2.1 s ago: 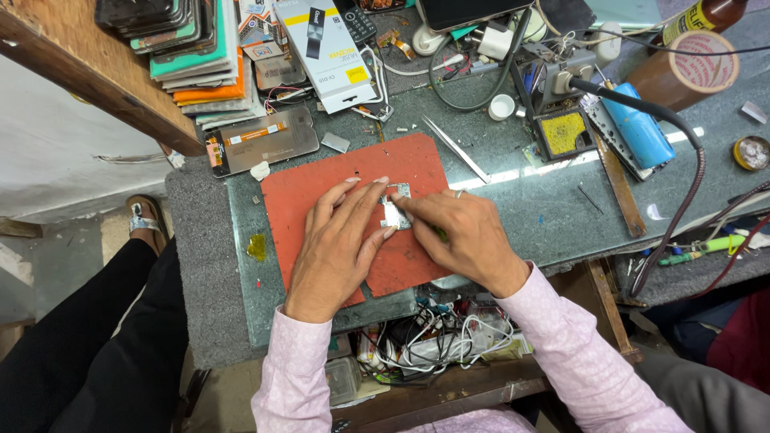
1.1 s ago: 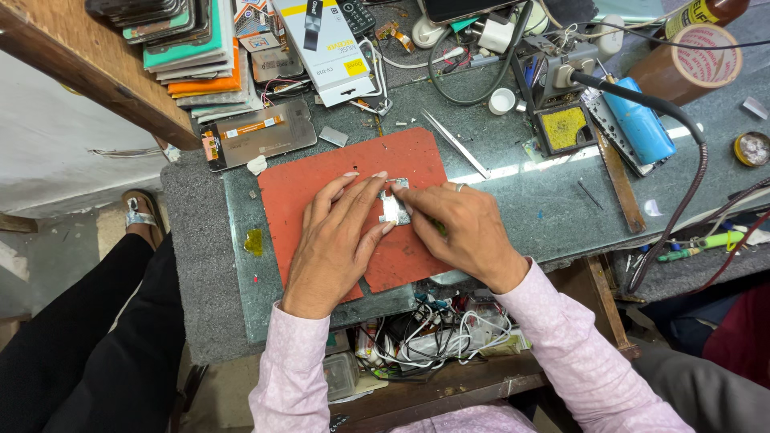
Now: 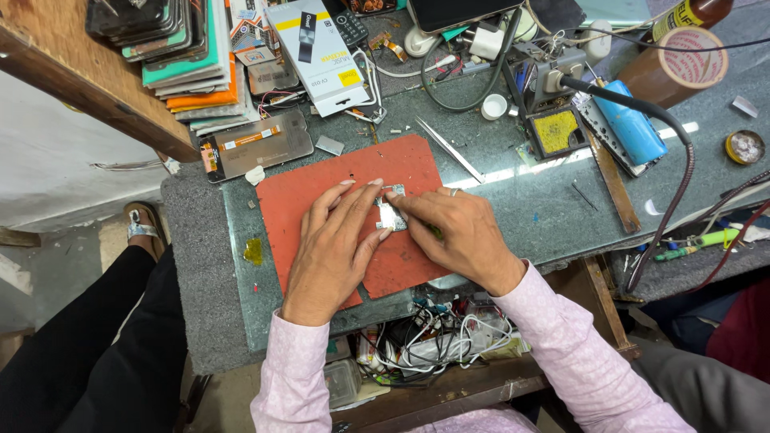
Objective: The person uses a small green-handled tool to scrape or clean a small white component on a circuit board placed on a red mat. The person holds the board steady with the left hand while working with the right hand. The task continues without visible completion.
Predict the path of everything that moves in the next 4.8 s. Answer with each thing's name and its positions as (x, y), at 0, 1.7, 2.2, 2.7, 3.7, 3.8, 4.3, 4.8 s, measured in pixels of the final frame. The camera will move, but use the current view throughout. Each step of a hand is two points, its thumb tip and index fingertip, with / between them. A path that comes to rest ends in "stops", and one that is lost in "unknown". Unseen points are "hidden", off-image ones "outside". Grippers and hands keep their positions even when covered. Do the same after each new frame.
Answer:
left hand: (386, 235)/(376, 183) outside unknown

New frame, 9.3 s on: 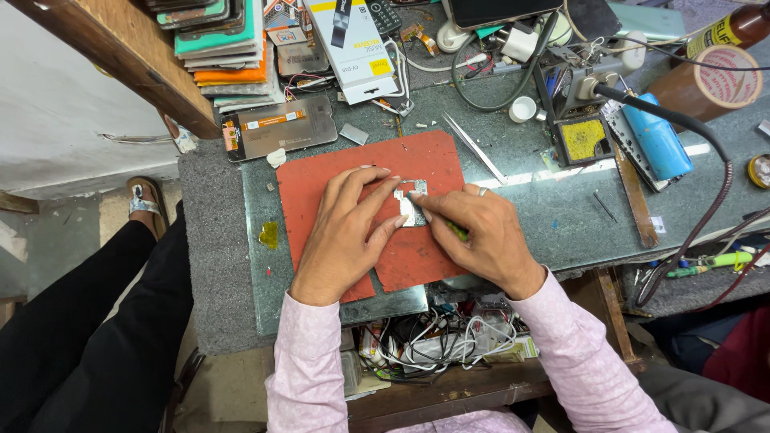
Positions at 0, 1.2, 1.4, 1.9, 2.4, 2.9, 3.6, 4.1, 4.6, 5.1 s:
small green-handled scraping tool: (451, 225) (451, 222) (451, 228) (453, 215) (453, 210) (453, 207) (453, 225) stops

